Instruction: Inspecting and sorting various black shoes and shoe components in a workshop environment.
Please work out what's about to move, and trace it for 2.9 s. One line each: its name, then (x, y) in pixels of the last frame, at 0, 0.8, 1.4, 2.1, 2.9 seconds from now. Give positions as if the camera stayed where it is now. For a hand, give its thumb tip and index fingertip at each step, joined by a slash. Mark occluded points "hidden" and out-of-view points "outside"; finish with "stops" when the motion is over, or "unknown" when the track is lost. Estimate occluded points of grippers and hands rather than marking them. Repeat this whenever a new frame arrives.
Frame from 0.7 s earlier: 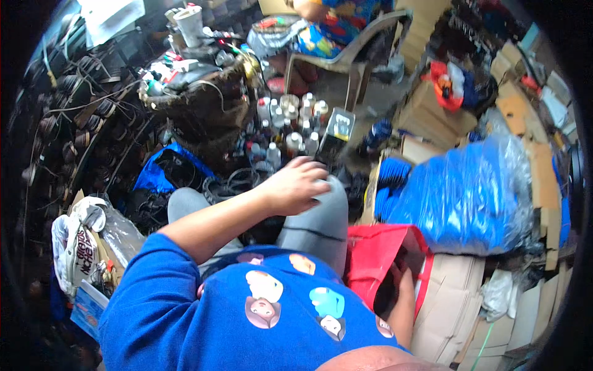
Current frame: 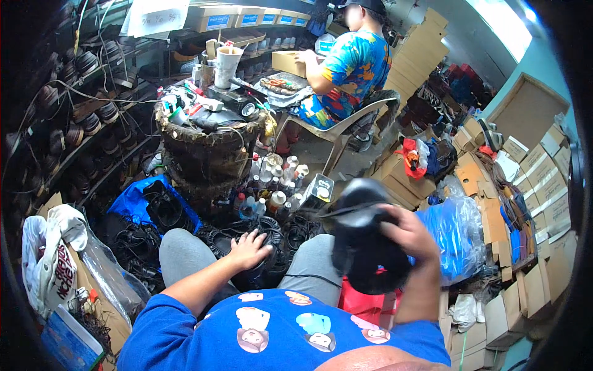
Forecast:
stack of black shoe uppers: (369, 237) (249, 255) (262, 257) (257, 243) (257, 243)
left hand: (266, 247)/(260, 234) (233, 234)/(219, 212) (254, 263)/(247, 224) (242, 248)/(231, 218) (247, 244)/(240, 215)
right hand: (382, 229)/(373, 212) (234, 241)/(231, 216) (237, 234)/(236, 215) (305, 221)/(306, 207) (372, 265)/(371, 256)

